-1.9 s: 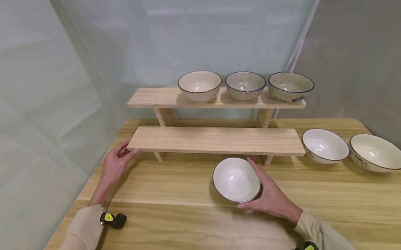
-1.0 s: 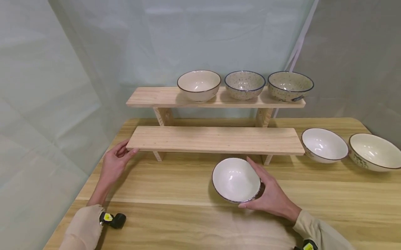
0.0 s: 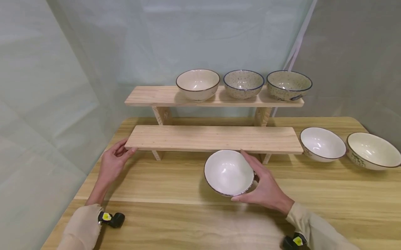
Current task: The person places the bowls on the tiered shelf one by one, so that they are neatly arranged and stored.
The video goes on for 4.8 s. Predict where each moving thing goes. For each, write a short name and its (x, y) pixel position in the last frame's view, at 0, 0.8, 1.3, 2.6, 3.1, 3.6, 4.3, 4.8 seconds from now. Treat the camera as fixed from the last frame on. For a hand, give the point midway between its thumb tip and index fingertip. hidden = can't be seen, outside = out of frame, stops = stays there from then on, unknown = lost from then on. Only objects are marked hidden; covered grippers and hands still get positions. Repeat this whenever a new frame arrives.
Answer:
white bowl with dark rim: (229, 174) (225, 164) (221, 158) (209, 143) (207, 139) (205, 136) (199, 134) (198, 133)
right hand: (231, 174) (226, 165) (222, 159) (210, 143) (208, 139) (206, 137) (200, 134) (198, 134)

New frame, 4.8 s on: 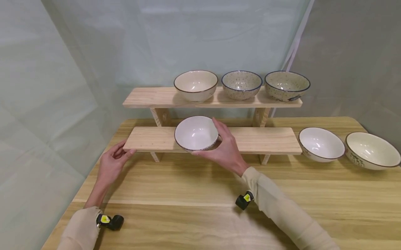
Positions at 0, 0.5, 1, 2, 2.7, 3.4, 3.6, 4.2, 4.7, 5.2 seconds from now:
right hand: (197, 135) (197, 133) (196, 133) (204, 134) (212, 134) (229, 143) (233, 145) (247, 150) (263, 153) (283, 155)

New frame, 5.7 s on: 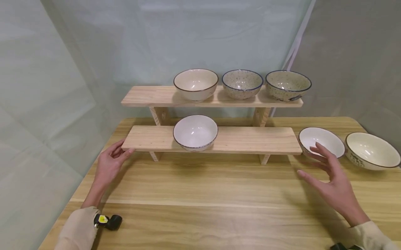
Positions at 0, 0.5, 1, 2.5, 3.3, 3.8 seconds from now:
right hand: (303, 160) (320, 160) (331, 158) (327, 151) (324, 148) (319, 147)

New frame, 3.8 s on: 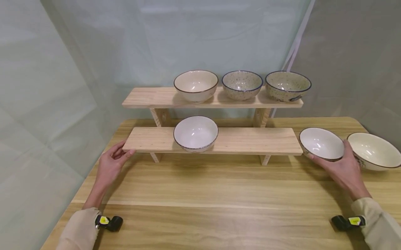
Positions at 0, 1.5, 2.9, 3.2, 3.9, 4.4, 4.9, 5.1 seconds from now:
white bowl with dark rim: (321, 144) (321, 145) (323, 145) (325, 145) (327, 144) (329, 144) (331, 143) (332, 143)
right hand: (319, 147) (324, 146) (327, 148) (329, 148) (332, 148) (334, 147) (337, 147) (338, 147)

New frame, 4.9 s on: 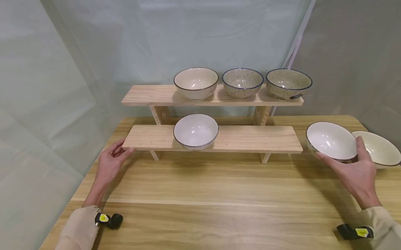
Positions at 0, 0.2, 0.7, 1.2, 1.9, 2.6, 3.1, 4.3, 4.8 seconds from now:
white bowl with dark rim: (331, 142) (332, 141) (331, 140) (330, 139) (323, 137) (312, 135) (302, 135) (279, 135) (268, 134)
right hand: (337, 145) (338, 145) (336, 144) (334, 142) (327, 141) (316, 140) (307, 140) (283, 138) (272, 139)

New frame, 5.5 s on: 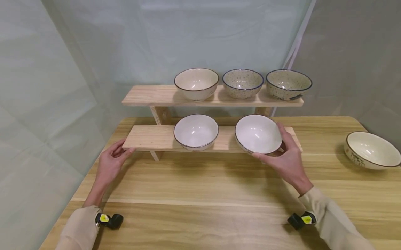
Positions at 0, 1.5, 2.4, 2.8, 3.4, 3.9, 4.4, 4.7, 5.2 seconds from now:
white bowl with dark rim: (258, 135) (248, 133) stops
right hand: (261, 138) (250, 135) (250, 134) (249, 134) (253, 134) (265, 137) (277, 142) (286, 144) (300, 148)

